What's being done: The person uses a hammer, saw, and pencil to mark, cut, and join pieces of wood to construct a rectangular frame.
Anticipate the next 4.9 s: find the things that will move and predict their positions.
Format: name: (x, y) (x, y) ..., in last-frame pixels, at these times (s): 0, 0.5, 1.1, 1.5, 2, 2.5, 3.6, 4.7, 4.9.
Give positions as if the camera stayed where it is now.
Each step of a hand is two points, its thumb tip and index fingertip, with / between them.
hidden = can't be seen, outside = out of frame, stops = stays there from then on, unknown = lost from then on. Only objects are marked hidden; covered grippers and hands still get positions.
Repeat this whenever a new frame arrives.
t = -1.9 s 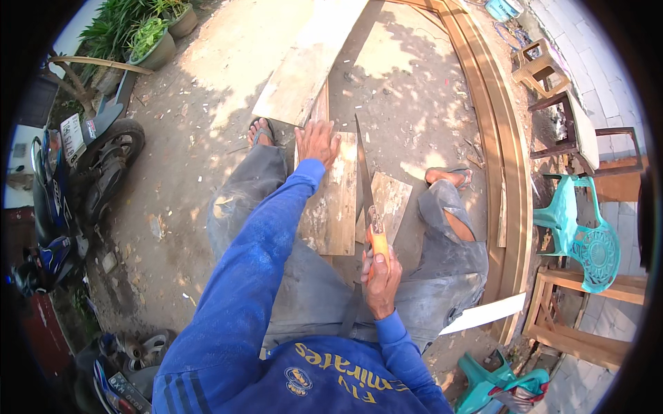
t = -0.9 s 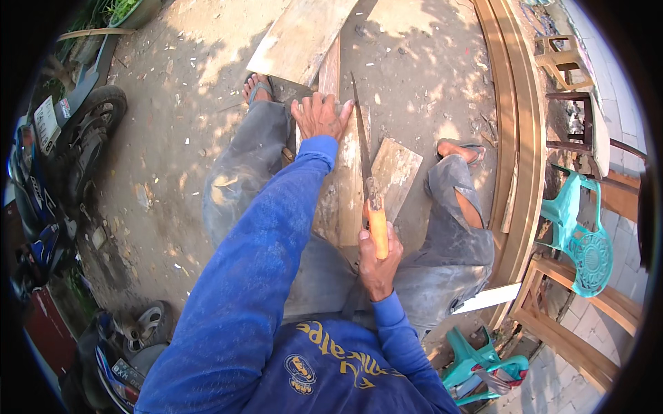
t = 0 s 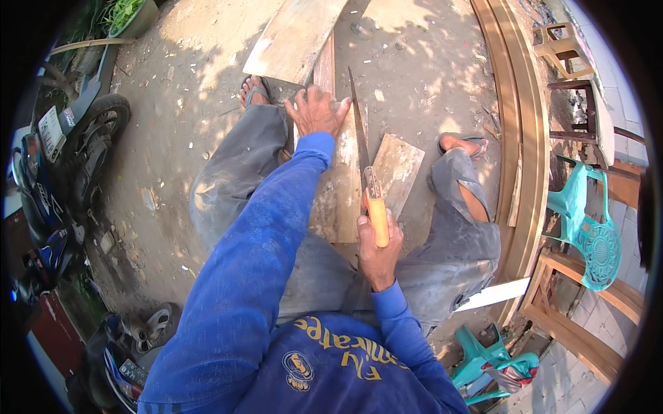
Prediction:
hand saw with orange handle: (368, 166) (359, 181) (402, 164) (385, 168) (352, 169) (570, 219) (549, 279) (538, 273) (535, 276)
short paint-stained wooden board: (334, 174) (315, 175) (306, 155) (304, 148) (303, 147) (302, 88) (545, 34) (502, 194) (515, 215)
left hand: (348, 102)/(328, 98) (318, 121)/(294, 101) (290, 150)/(279, 146) (293, 164)/(266, 154) (290, 158)/(287, 161) (262, 106)/(290, 94) (566, 22)/(526, 9) (518, 180)/(490, 192) (532, 194)/(502, 207)
right hand: (361, 220)/(369, 222) (351, 225)/(355, 224) (377, 212)/(388, 199) (358, 209)/(369, 196) (347, 203)/(352, 186) (496, 296)/(509, 284) (527, 271)/(525, 279) (516, 277)/(517, 283) (513, 283)/(514, 287)

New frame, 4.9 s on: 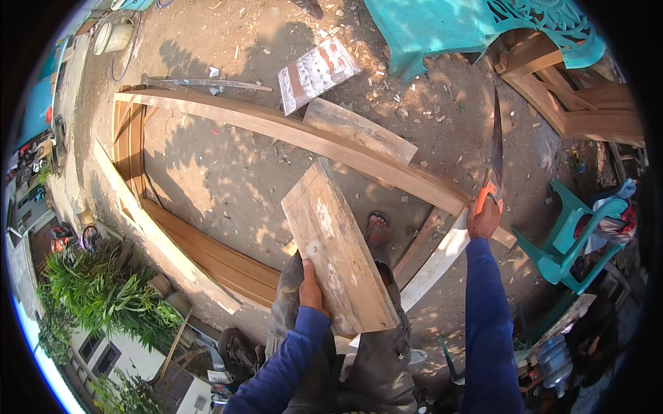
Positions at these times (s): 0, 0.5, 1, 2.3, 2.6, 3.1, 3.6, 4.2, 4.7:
hand saw with orange handle: (495, 160) (413, 151) (391, 128) (419, 25) stops
short paint-stained wooden board: (338, 248) (319, 273) (345, 279) (306, 242) (264, 181) (242, 156) (246, 156) (262, 209) (274, 201)
weathered wooden plank: (360, 130) (360, 130) (360, 130) (360, 130) (347, 131) (341, 128) (339, 127) (339, 136) (339, 136)
left hand: (304, 260)/(323, 263) (286, 284)/(311, 286) (312, 292)/(337, 294) (305, 229)/(323, 222) (268, 169)/(282, 163) (252, 139)/(262, 133) (249, 139)/(262, 133) (239, 222)/(255, 229) (328, 177)/(322, 176)
right hand: (475, 200)/(484, 198) (416, 167)/(431, 163) (391, 136)/(408, 131) (379, 107)/(386, 97) (351, 117)/(354, 109) (347, 120)/(353, 113) (350, 122)/(353, 111) (380, 186)/(392, 164) (442, 172)/(448, 185)

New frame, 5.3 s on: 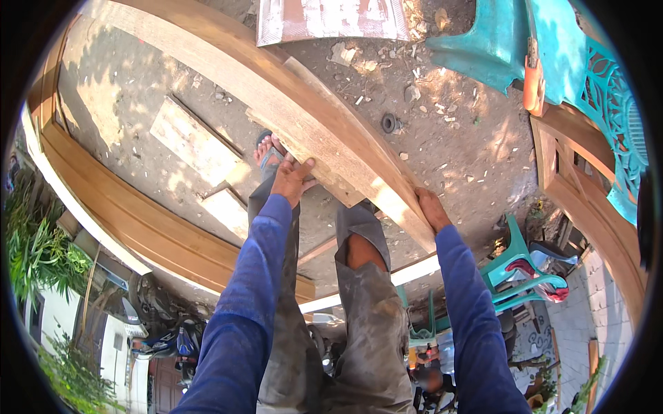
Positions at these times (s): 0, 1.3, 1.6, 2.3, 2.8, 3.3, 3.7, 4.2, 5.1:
short paint-stained wooden board: (199, 143) (199, 143) (199, 143) (199, 143) (199, 143) (199, 143) (199, 143) (199, 143) (173, 124)
brown tile with white streaks: (334, 17) (334, 17) outside outside outside outside stops
weathered wooden plank: (311, 155) (333, 154) stops
left hand: (315, 161)/(309, 146) (224, 82)/(222, 97) (230, 46)/(213, 80) (228, 56)/(208, 83) (228, 48)/(208, 82) (230, 51)/(213, 80) (234, 50)/(219, 76) (207, 88)/(201, 112) (152, 146)/(159, 158)
right hand: (420, 187)/(412, 193) (412, 96)/(400, 101) (369, 34)/(364, 35) unknown

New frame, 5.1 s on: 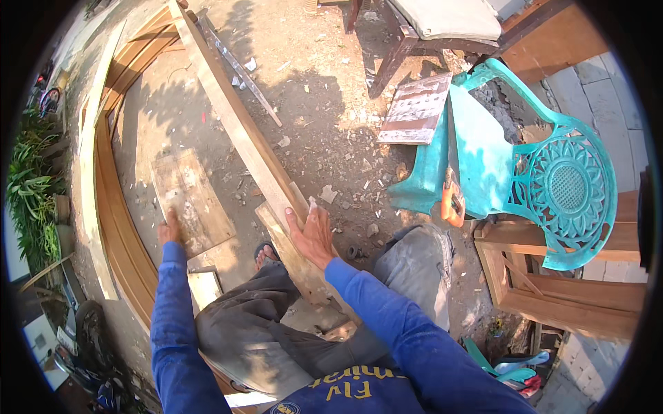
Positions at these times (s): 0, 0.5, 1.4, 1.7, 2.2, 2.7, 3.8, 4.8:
hand saw with orange handle: (452, 166) (447, 165) (469, 159) (492, 164) (380, 162) (319, 209) (320, 229) (307, 207)
short paint-stained wooden board: (193, 202) (237, 201) (249, 171) (255, 168) (286, 202) (292, 205) (314, 233) (315, 236)
left hand: (175, 205)/(172, 219) (222, 213)/(225, 218) (230, 173)/(228, 185) (242, 179)/(224, 193) (290, 219)/(273, 220) (294, 223)/(269, 229) (281, 171)/(268, 174) (280, 170)/(270, 176)
right hand: (291, 212)/(315, 201) (443, 217)/(450, 201) (472, 211)/(472, 201) (499, 212)/(494, 210) (397, 229)/(391, 211) (340, 256)/(339, 247) (349, 279)/(349, 267) (335, 252)/(339, 250)

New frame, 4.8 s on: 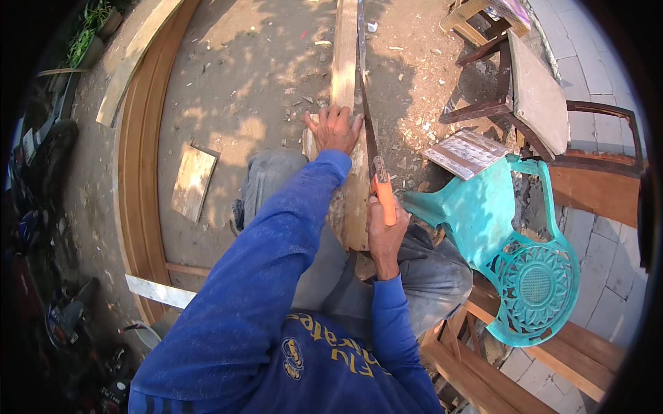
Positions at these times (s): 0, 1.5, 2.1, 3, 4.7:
hand saw with orange handle: (377, 155) (376, 121) (375, 119) (375, 194) hidden
short paint-stained wooden board: (345, 186) (340, 165) (342, 168) (342, 169) hidden
left hand: (360, 118)/(347, 117) (330, 108)/(306, 120) (348, 110)/(343, 97) stops
right hand: (374, 202)/(374, 204) (378, 152)/(374, 151) (374, 155)/(373, 157) (370, 256)/(376, 235) (359, 140)/(362, 137)

